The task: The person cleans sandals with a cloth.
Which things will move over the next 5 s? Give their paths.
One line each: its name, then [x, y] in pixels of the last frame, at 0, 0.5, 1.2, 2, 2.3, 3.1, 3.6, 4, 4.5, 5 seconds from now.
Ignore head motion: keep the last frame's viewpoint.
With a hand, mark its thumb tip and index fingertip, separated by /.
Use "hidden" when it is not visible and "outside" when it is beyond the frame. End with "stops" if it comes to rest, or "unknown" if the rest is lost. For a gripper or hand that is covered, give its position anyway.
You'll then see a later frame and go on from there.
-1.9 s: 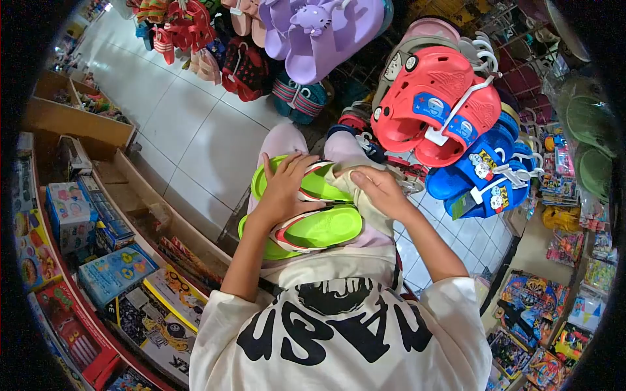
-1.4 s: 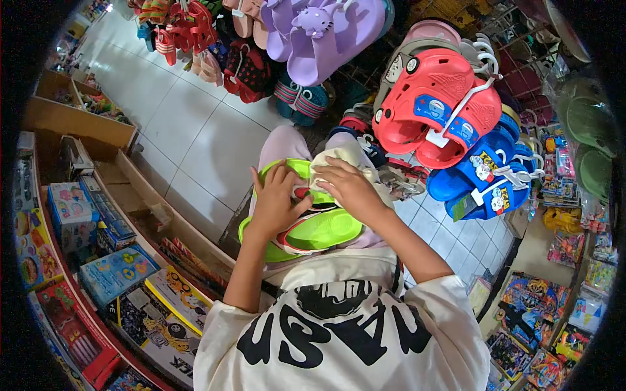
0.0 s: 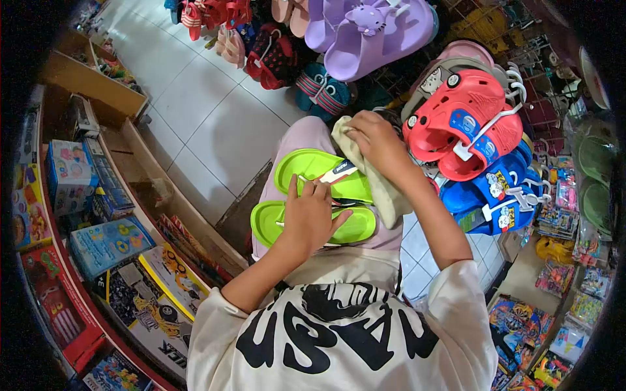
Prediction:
lime green flip-flop: [323, 175] [322, 174] [324, 177] [320, 177] [319, 176] [320, 179] [315, 178] [315, 184] [313, 189] [315, 190]
cream cloth: [370, 171] [360, 172] [362, 176] [356, 163] [358, 163] [352, 166] [348, 159] [342, 156] [323, 149] [336, 153]
left hand: [348, 213]/[324, 185] [348, 212]/[324, 185] [348, 224]/[324, 189] [341, 224]/[326, 182] [342, 219]/[323, 180] [351, 225]/[332, 186] [342, 220]/[325, 180] [328, 212]/[299, 171] [286, 191]/[278, 170] [292, 192]/[284, 172]
right hand: [349, 134]/[349, 130] [334, 145]/[333, 138] [329, 156]/[331, 146] [317, 164]/[312, 157] [318, 155]/[309, 147] [329, 172]/[316, 169] [312, 155]/[306, 150] [310, 159]/[304, 150] [295, 175]/[279, 162] [298, 174]/[289, 165]

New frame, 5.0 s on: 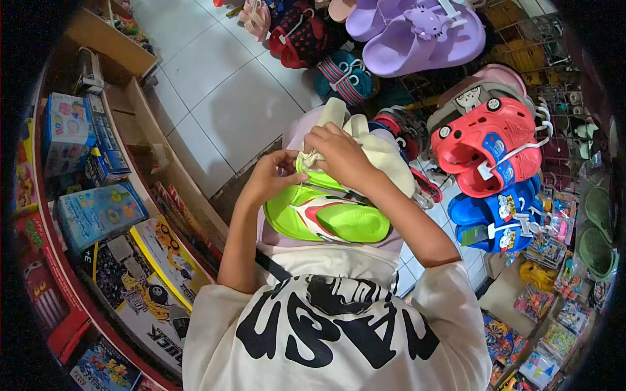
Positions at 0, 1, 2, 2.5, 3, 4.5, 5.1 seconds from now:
lime green flip-flop: [331, 180] [331, 182] [333, 172] [380, 177] [357, 166] [365, 171] [358, 167]
cream cloth: [362, 147] [350, 144] [389, 169] [425, 208] [408, 184] [401, 163] [403, 165]
left hand: [307, 179]/[301, 157] [301, 170]/[276, 138] [366, 151]/[378, 146] [368, 189]/[371, 177] [339, 170]/[367, 149] [345, 168]/[347, 162] [345, 171]/[344, 164]
right hand: [318, 162]/[311, 151] [307, 164]/[294, 156] [346, 196]/[336, 188] [423, 226]/[420, 216] [363, 186]/[355, 170] [383, 185]/[369, 167] [378, 174]/[367, 158]

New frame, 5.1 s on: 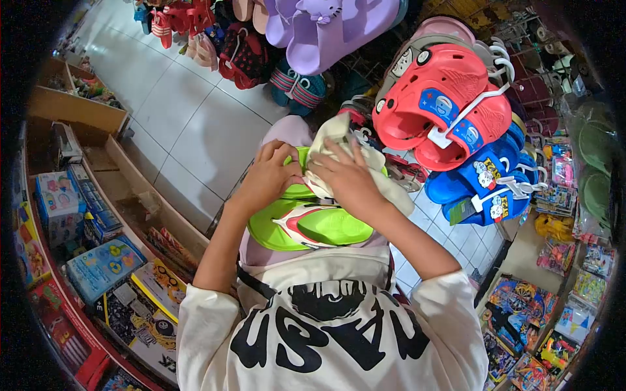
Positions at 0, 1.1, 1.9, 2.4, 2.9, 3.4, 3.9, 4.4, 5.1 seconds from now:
lime green flip-flop: [311, 174] [320, 171] [317, 173] [335, 168] [306, 178] [320, 164] [318, 177] [349, 149] [366, 216]
lime green flip-flop: [310, 224] [310, 224] [310, 224] [310, 224] [310, 224] [310, 224] [310, 224] [300, 185] [333, 230]
cream cloth: [354, 159] [380, 172] [375, 169] [401, 194] [372, 163] [406, 217] [343, 280] [294, 284] [296, 275]
left hand: [299, 181]/[296, 175] [282, 176]/[280, 169] [323, 155]/[320, 149] [319, 170]/[317, 160] [310, 213]/[310, 200] [311, 201]/[313, 167] [333, 293]/[335, 275] [306, 269]/[293, 259] [317, 209]/[312, 184]
right hand: [330, 176]/[314, 163] [387, 194]/[374, 182] [349, 196]/[338, 182] [402, 194]/[403, 183] [349, 184]/[338, 166] [410, 220]/[410, 210] [333, 214]/[329, 171] [326, 176]/[328, 159] [346, 212]/[363, 190]

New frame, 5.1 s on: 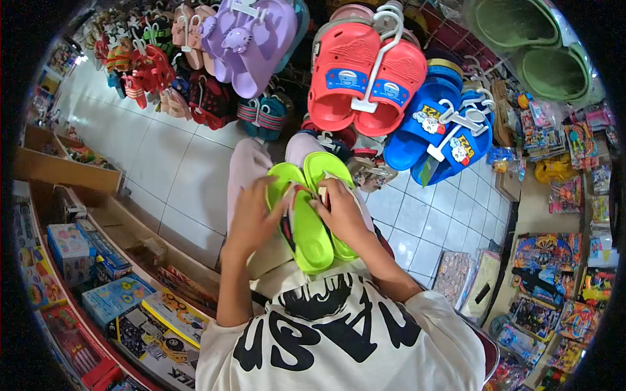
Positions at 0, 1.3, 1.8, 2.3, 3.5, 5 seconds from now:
lime green flip-flop: [302, 217] [293, 214] [292, 216] [288, 216] stops
white plastic sandal hanger: hidden [315, 171] [309, 172] [292, 165] [294, 169] [292, 164]
left hand: [279, 198]/[271, 179] [287, 218]/[267, 192] [288, 219]/[268, 193] [280, 216]/[262, 193] [299, 144]/[302, 142] [286, 144]/[289, 140]
right hand: [314, 202]/[322, 177] [323, 143]/[316, 134] [303, 144]/[298, 139] [290, 139]/[285, 133] [347, 185]/[336, 173] [339, 196]/[328, 178]

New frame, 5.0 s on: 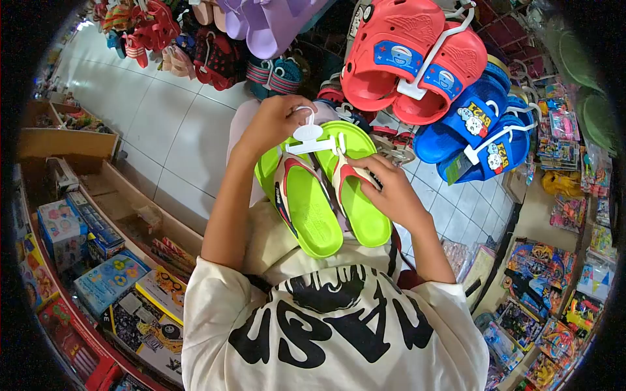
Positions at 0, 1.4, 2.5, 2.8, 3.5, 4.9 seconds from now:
lime green flip-flop: [356, 186] [476, 264] hidden hidden hidden hidden
lime green flip-flop: [301, 197] [467, 234] hidden hidden hidden hidden
white plastic sandal hanger: [310, 141] [496, 255] hidden hidden hidden hidden
left hand: [306, 116]/[310, 112] [374, 136]/[394, 120] [269, 163]/[274, 157] [273, 158]/[278, 154] [277, 156]/[280, 152] [277, 162]/[283, 155]
right hand: [362, 185]/[354, 163] [506, 264]/[508, 257] [440, 144]/[445, 137] [426, 140]/[433, 133] [418, 130]/[425, 121] [411, 134]/[416, 126]

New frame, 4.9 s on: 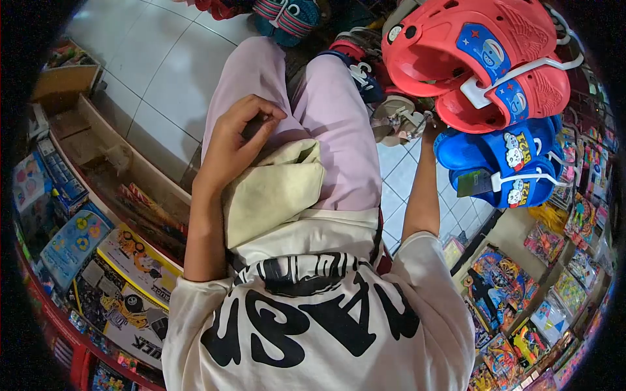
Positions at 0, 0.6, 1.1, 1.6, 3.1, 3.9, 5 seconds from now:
navy cartoon slide sandal: [352, 72] [352, 72] [337, 68] [356, 99] outside [237, 199] [239, 184]
navy cartoon slide sandal: [369, 88] [369, 88] [353, 82] hidden [464, 331] [322, 199] [326, 171]
white plastic sandal hanger: [359, 72] [359, 72] [353, 70] [360, 92] [525, 294] [276, 147] [237, 134]
left hand: [269, 123]/[278, 116] [267, 125]/[275, 118] [278, 132]/[283, 125] [288, 117]/[292, 110] [363, 155]/[350, 69] [213, 117]/[216, 110] [204, 125]/[204, 110]
right hand: [423, 115]/[432, 110] [368, 86]/[380, 76] [359, 75]/[366, 72] [362, 102]/[366, 97] [522, 220]/[547, 205] [287, 133]/[268, 124] [250, 120]/[237, 111]

